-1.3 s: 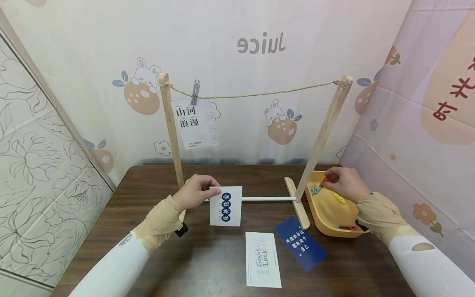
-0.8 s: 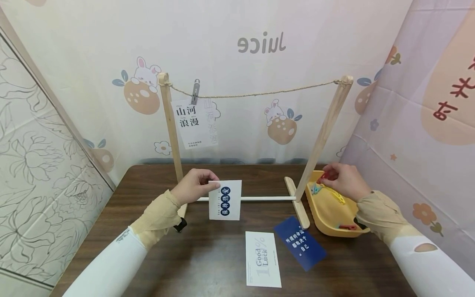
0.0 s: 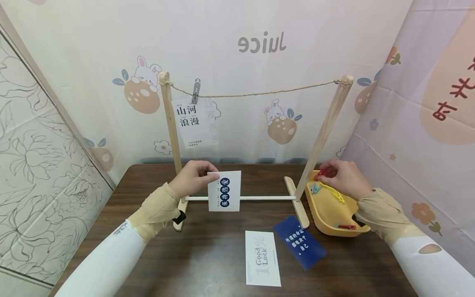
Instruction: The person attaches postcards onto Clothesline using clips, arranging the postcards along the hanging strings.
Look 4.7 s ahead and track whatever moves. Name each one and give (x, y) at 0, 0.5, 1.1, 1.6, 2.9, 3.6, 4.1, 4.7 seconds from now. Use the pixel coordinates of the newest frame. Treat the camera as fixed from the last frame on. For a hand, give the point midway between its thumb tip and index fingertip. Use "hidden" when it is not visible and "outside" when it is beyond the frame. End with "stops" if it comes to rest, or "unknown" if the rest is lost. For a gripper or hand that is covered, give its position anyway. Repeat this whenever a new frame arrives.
white postcard with blue circles: (224, 191) (224, 185) (222, 178) (222, 173) (224, 157) (225, 148) (225, 143) (227, 139)
red clip: (321, 174) (318, 173) (313, 171) (310, 169) (300, 160) (293, 153) (289, 147) (283, 142)
left hand: (224, 177) (224, 171) (222, 164) (222, 158) (223, 142) (224, 132) (223, 126) (226, 122)
right hand: (327, 176) (324, 175) (320, 174) (317, 172) (308, 163) (302, 156) (298, 149) (293, 143)

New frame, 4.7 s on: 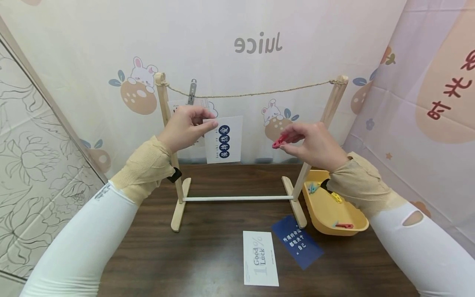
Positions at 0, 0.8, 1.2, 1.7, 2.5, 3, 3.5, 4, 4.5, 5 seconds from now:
white postcard with blue circles: (223, 139) (225, 131) (226, 129) (225, 126) (229, 124) (231, 123) (230, 122) (229, 121) (229, 123) (228, 125)
red clip: (280, 142) (268, 129) (265, 122) (260, 114) (256, 100) (247, 92) (239, 89) (236, 91) (235, 96) (235, 98)
left hand: (223, 123) (224, 114) (224, 112) (224, 109) (228, 106) stops
right hand: (289, 142) (278, 130) (276, 122) (272, 114) (269, 99) (259, 87) (251, 82) (248, 81) (245, 86) (245, 87)

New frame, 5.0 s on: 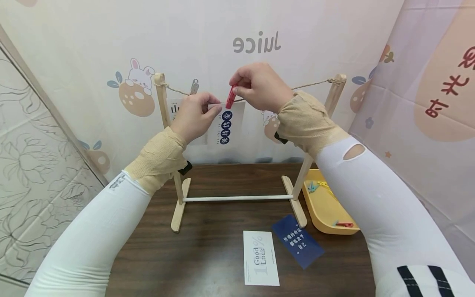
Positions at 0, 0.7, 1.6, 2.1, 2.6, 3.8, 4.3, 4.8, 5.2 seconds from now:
left hand: (227, 106) (227, 108) (219, 110) (216, 111) (214, 116) (219, 129) (220, 136) (222, 142) (223, 149)
right hand: (241, 87) (237, 91) (239, 91) (242, 91) (252, 87) (271, 112) (274, 123) (277, 133) (280, 138)

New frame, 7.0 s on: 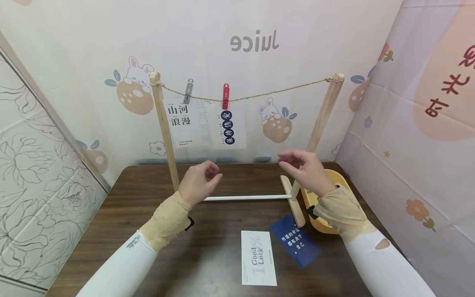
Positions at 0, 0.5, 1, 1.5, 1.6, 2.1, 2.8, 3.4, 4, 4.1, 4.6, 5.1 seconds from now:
left hand: (226, 175) (228, 181) (231, 187) (236, 195) (237, 196) (243, 206) (249, 221) (252, 229) (256, 234) (257, 236) (259, 238) (260, 241)
right hand: (287, 161) (289, 166) (294, 169) (301, 173) (302, 174) (311, 177) (319, 181) (321, 180) (322, 182) (323, 182) (324, 185) (322, 187)

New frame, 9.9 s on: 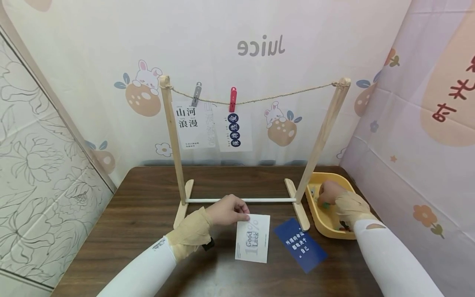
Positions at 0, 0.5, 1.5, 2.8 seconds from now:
white Good Luck postcard: (252, 238) (253, 229) (252, 213) (253, 196)
pale teal clip: (325, 204) (325, 200) (322, 193) (321, 182)
left hand: (256, 221) (255, 213) (254, 198) (255, 184)
right hand: (330, 203) (330, 197) (328, 190) (328, 183)

